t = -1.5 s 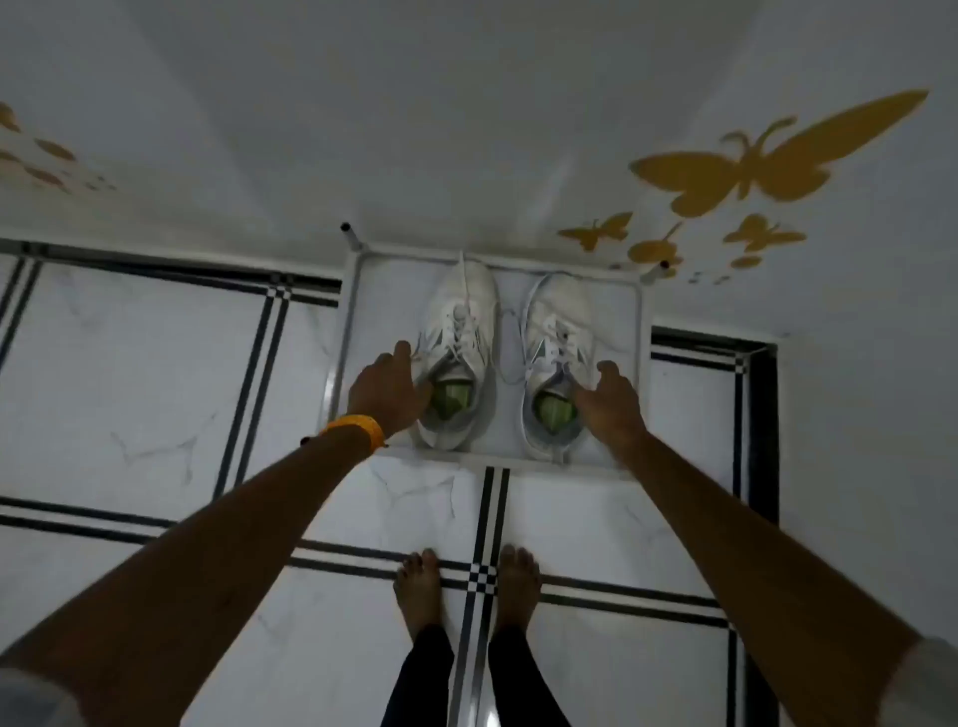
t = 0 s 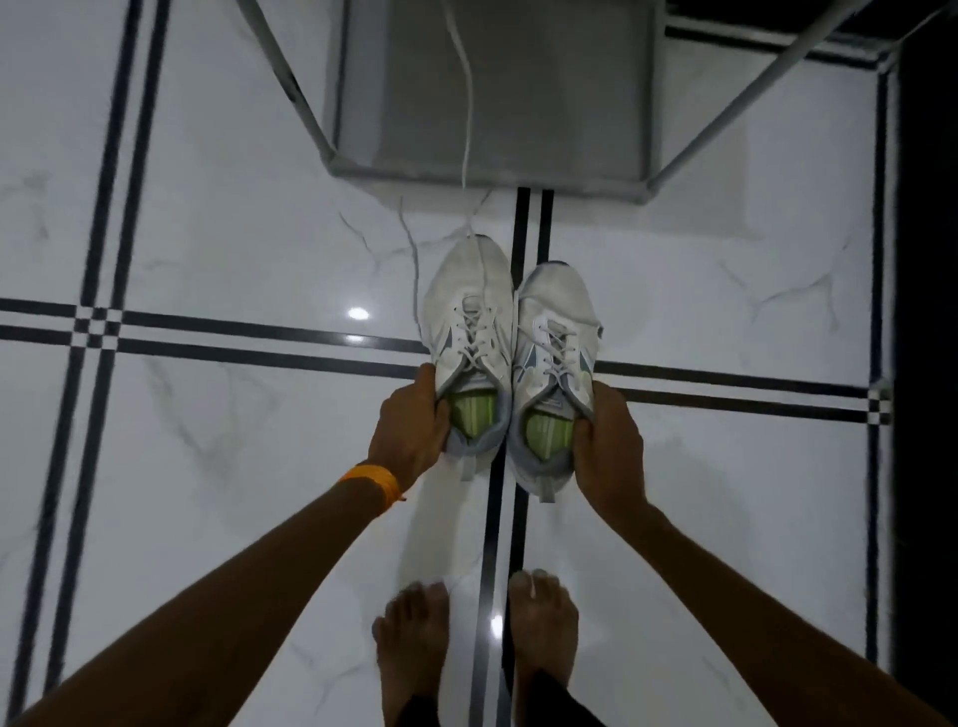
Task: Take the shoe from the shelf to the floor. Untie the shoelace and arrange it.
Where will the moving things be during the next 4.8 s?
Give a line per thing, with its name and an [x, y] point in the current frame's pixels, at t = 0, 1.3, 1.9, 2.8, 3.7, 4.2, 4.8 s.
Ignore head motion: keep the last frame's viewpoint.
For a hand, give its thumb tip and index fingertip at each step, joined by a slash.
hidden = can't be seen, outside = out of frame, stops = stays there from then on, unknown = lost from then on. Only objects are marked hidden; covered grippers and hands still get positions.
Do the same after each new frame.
white and grey sneaker: [470, 352] [483, 396] [483, 403] [480, 452] [479, 446] [481, 449] [478, 429]
white and grey sneaker: [552, 378] [542, 456] stops
left hand: [445, 389]/[439, 370] [471, 368]/[459, 386] [483, 374]/[455, 383] [534, 295]/[503, 331] [544, 322]/[531, 294] [521, 332]/[508, 351] [450, 285]/[445, 301]
right hand: [588, 410]/[586, 387] [508, 377]/[516, 384] [509, 371]/[543, 388] [499, 354]/[500, 339] [553, 239]/[547, 229] [541, 311]/[533, 300] [577, 300]/[582, 311]

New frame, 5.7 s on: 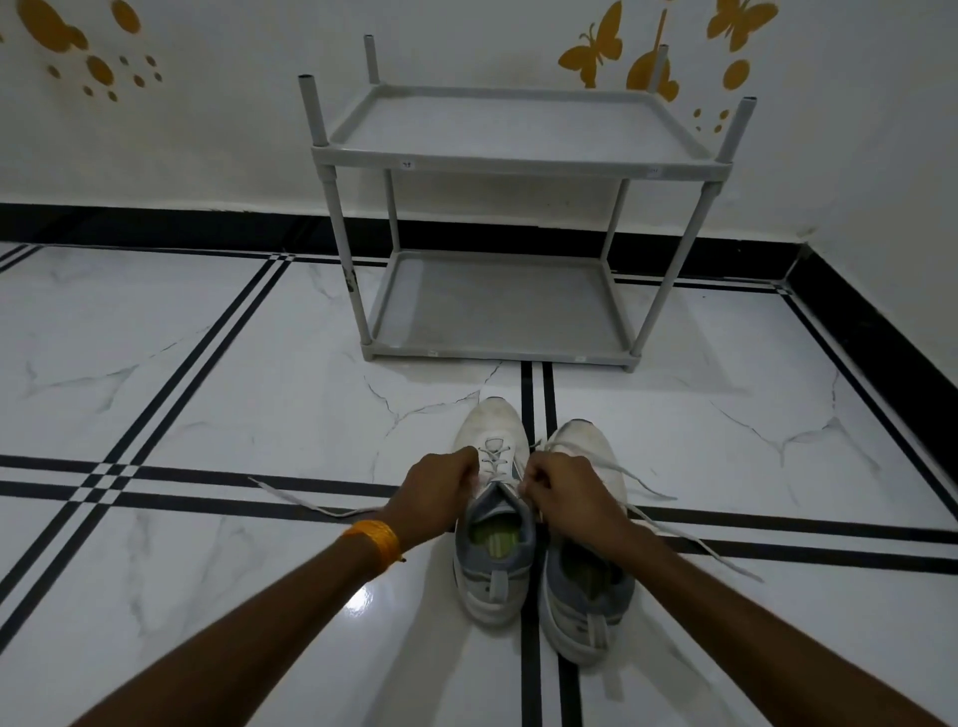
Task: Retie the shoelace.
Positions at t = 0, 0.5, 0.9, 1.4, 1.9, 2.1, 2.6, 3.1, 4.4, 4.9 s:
left hand: [477, 472]/[470, 472] [474, 484]/[462, 480] [465, 465]/[460, 478] [491, 422]/[504, 426] [478, 458]/[483, 468] [489, 446]/[500, 444] [509, 456]/[482, 445] [513, 463]/[502, 463] [490, 465]/[499, 473] [489, 457]/[499, 472]
right hand: [530, 481]/[534, 495] [532, 506]/[541, 518] [522, 428]/[506, 436] [507, 430]/[501, 424] [519, 465]/[514, 461] [513, 456]/[492, 437] [508, 471]/[485, 455] [499, 475]/[479, 456] [513, 472]/[512, 470] [503, 487]/[508, 465]

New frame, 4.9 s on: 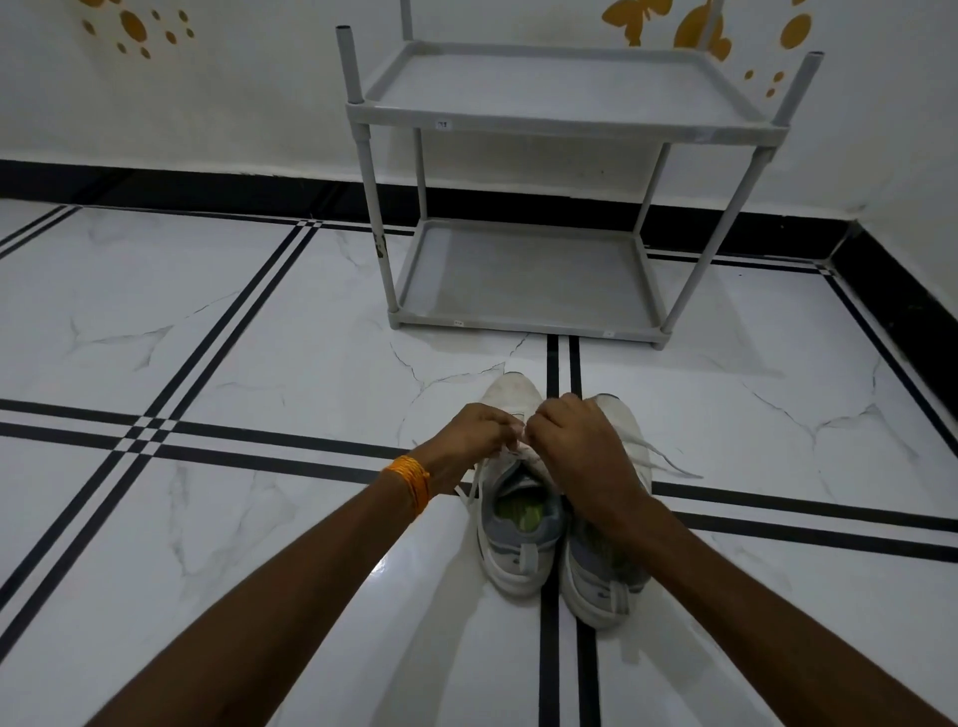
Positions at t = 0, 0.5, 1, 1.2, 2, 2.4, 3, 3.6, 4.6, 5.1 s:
white and grey sneaker: [518, 483] [516, 479] [515, 480] [519, 477] [512, 478] [490, 479] [470, 484] stops
white and grey sneaker: [597, 537] [597, 537] [597, 537] [597, 537] [597, 537] [597, 537] [625, 506] [613, 494] [640, 508] [638, 496]
left hand: [516, 425]/[525, 441] [457, 442]/[455, 440] [455, 448]/[448, 447] [455, 430]/[455, 412] [487, 431]/[472, 461] [461, 437]/[445, 463] [617, 492]/[619, 474] [588, 475]/[556, 471] [621, 430]/[581, 450] [609, 391]/[594, 364]
right hand: [529, 455]/[535, 434] [607, 507]/[602, 480] [603, 494]/[588, 464] [580, 476]/[581, 430] [528, 444]/[542, 456] [506, 454]/[521, 471] [628, 504]/[634, 487] [609, 482]/[657, 496] [596, 331]/[632, 358] [571, 328]/[607, 350]

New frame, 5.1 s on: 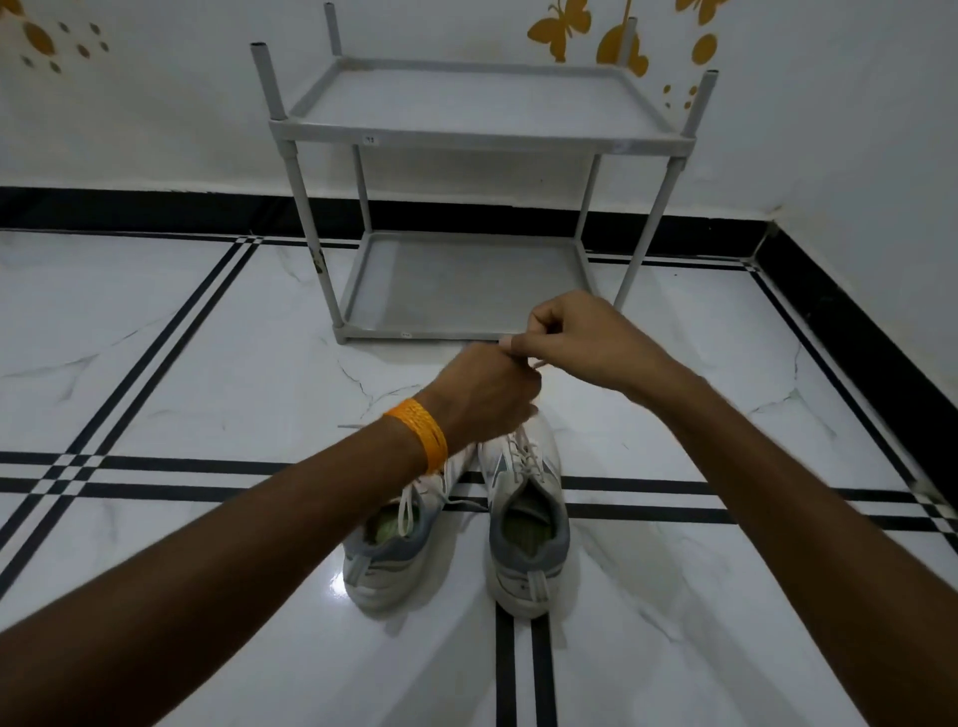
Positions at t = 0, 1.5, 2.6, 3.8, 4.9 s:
left hand: [546, 396]/[531, 370] [466, 355]/[503, 361] [547, 384]/[527, 392] [560, 413]/[525, 410] [492, 317]/[493, 335]
right hand: [502, 337]/[536, 357] [516, 409]/[507, 421] [521, 338]/[500, 320] [546, 338]/[565, 369] [608, 304]/[615, 347]

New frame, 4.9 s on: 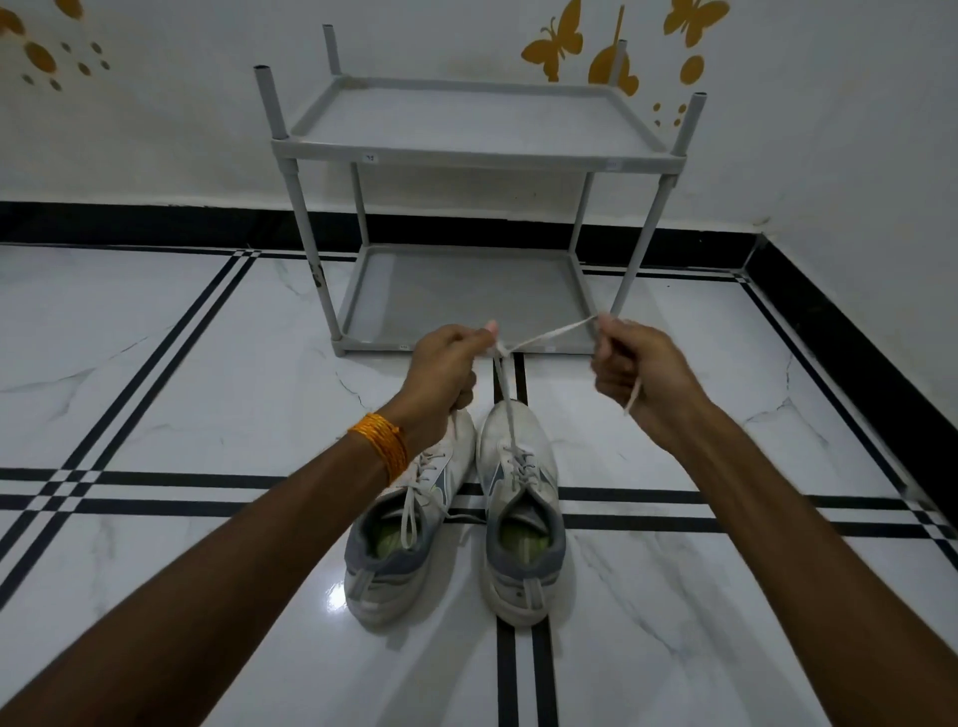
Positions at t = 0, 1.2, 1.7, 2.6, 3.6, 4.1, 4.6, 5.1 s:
left hand: [488, 331]/[489, 349] [497, 478]/[492, 468] [468, 489]/[471, 485] [508, 429]/[516, 457] [518, 460]/[501, 448] [521, 459]/[510, 449] [524, 458]/[518, 458] [509, 462]/[511, 468]
right hand: [601, 317]/[609, 359] [549, 479]/[556, 489] [527, 499]/[564, 501] [533, 441]/[518, 441] [522, 469]/[536, 464] [525, 470]/[537, 454] [526, 470]/[529, 461] [528, 480]/[522, 472]

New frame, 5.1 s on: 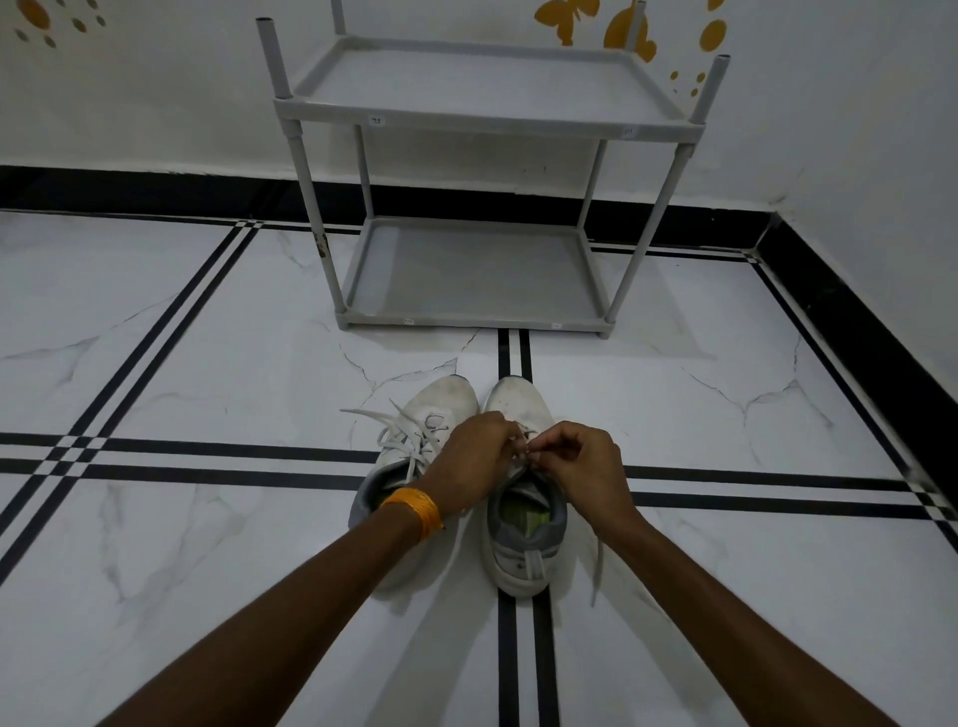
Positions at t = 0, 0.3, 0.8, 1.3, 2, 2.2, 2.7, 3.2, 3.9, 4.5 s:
white and grey sneaker: [407, 465] [407, 465] [407, 465] [407, 465] [407, 465] [407, 465] [407, 465] [407, 465] [407, 465] [392, 489]
left hand: [517, 436]/[518, 442] [522, 442]/[527, 461] [484, 427]/[488, 438] [462, 458]/[461, 446] [450, 445]/[451, 439] [471, 421]/[467, 408] [453, 460]/[473, 432] [522, 443]/[504, 481] [492, 460]/[492, 475] [397, 503]/[391, 472]
right hand: [535, 454]/[529, 446] [526, 457]/[532, 440] [567, 450]/[582, 466] [591, 491]/[600, 511] [590, 500]/[594, 517] [580, 474]/[589, 459] [550, 458]/[560, 478] [545, 448]/[547, 479] [544, 465]/[544, 479] [516, 501]/[528, 498]

